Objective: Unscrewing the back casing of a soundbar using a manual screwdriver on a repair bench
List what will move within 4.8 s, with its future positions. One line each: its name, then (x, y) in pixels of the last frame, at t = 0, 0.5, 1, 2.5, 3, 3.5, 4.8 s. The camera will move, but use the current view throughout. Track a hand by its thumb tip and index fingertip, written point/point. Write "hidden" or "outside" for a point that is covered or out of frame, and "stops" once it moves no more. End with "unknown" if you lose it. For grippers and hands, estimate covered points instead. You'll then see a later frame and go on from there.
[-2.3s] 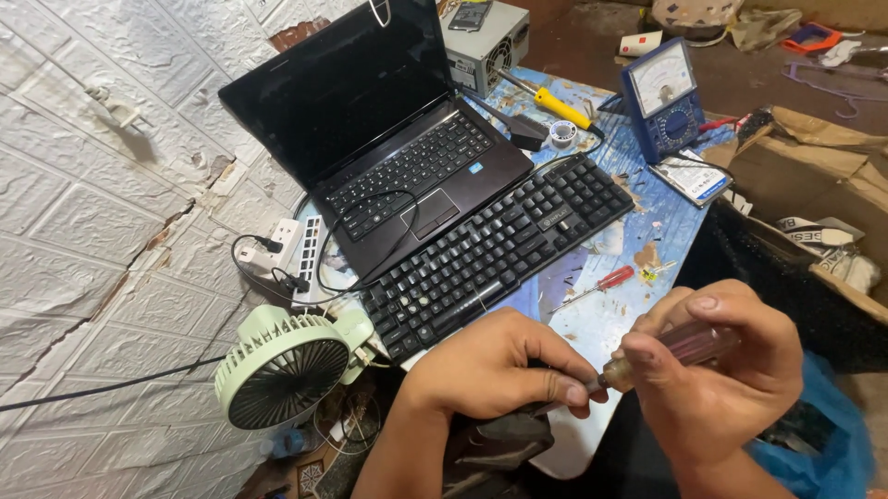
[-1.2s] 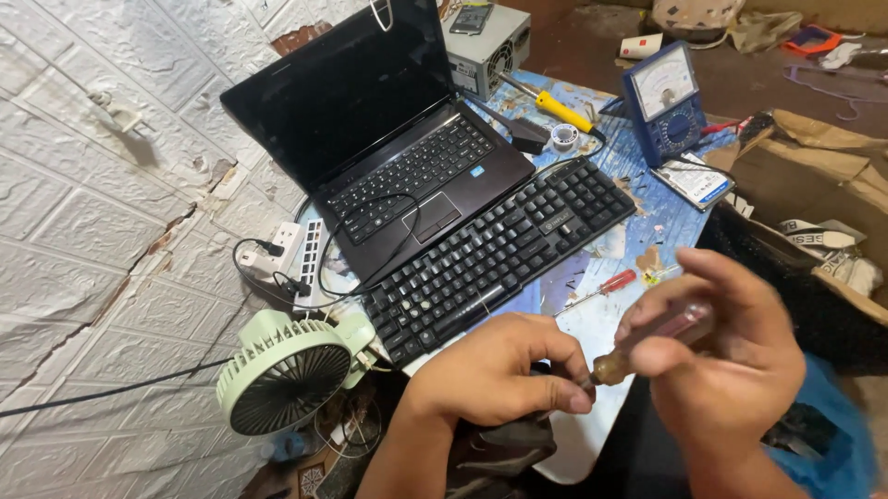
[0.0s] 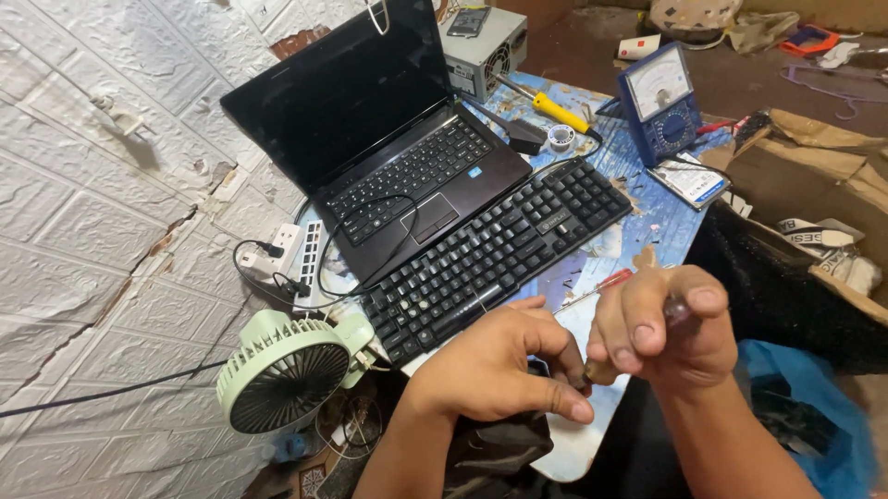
screwdriver with translucent brown handle: (610, 363) (622, 343) (629, 338) hidden hidden (705, 460) (633, 290)
small round black plastic foot: hidden hidden hidden hidden hidden (527, 373) (533, 277)
left hand: (587, 412)/(575, 390) (576, 401)/(578, 394) (583, 398)/(578, 391) (573, 386)/(571, 389) (578, 380)/(584, 396) (568, 417)/(576, 376) (539, 289)/(545, 263)
right hand: (688, 335)/(702, 308) (693, 358)/(662, 304) (662, 346)/(664, 294) (625, 326)/(613, 273) (657, 321)/(625, 258) (624, 318)/(641, 237) (651, 256)/(669, 233)

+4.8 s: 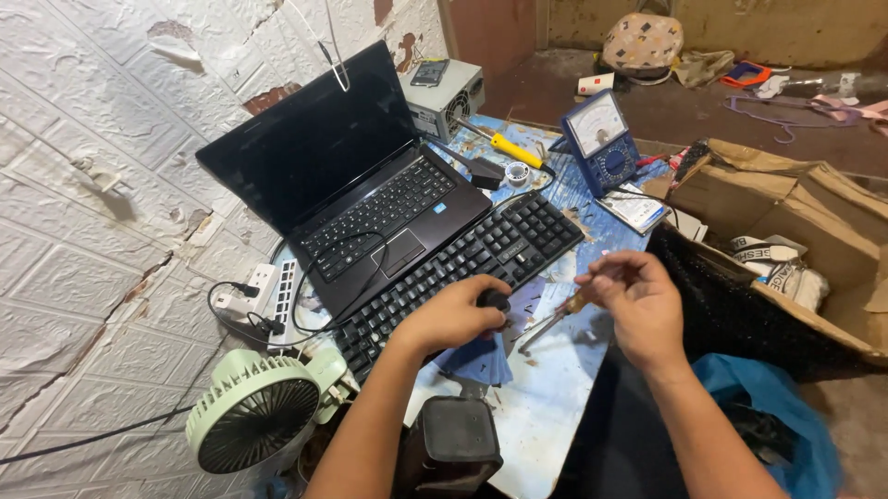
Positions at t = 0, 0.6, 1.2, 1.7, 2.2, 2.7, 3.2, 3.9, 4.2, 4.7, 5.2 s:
screwdriver with translucent brown handle: (562, 310) (544, 320) (527, 315) (510, 311) stops
small round black plastic foot: (493, 302) (494, 296) (505, 311) (506, 297) (507, 308) (509, 305) (509, 309) (517, 302) (563, 288) (554, 343) (521, 376)
small metal screw: hidden hidden hidden hidden hidden hidden hidden hidden (478, 312) (472, 316) (503, 315)
left hand: (498, 313)/(505, 289) (504, 321)/(512, 280) (513, 332)/(520, 292) (515, 318)/(514, 279) (511, 329)/(515, 291) (515, 325)/(513, 284) (516, 322)/(513, 292) (502, 321)/(499, 283) (466, 318)/(476, 305) (481, 326)/(490, 306) (499, 313)/(512, 307)
right hand: (599, 277)/(613, 256) (567, 330)/(571, 315) (526, 324)/(526, 316) (530, 315)/(534, 303) (525, 333)/(530, 328) (530, 325)/(530, 322) (543, 305)/(536, 305) (525, 317)/(522, 279) (567, 303)/(565, 267) (548, 366)/(556, 329) (513, 407)/(536, 370)

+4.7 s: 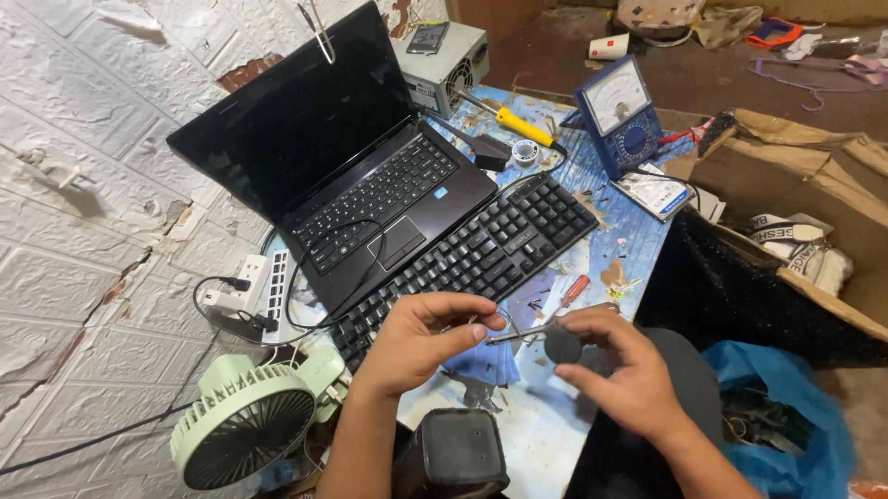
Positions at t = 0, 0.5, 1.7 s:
small round black plastic foot: (563, 345) (527, 378) (520, 377)
small metal screw: (475, 319) (509, 317) (508, 321)
left hand: (484, 330)/(494, 307) (504, 314)/(519, 307) (509, 330)/(515, 292)
right hand: (556, 369)/(566, 329) (518, 411)/(543, 369) (515, 318)/(516, 315)

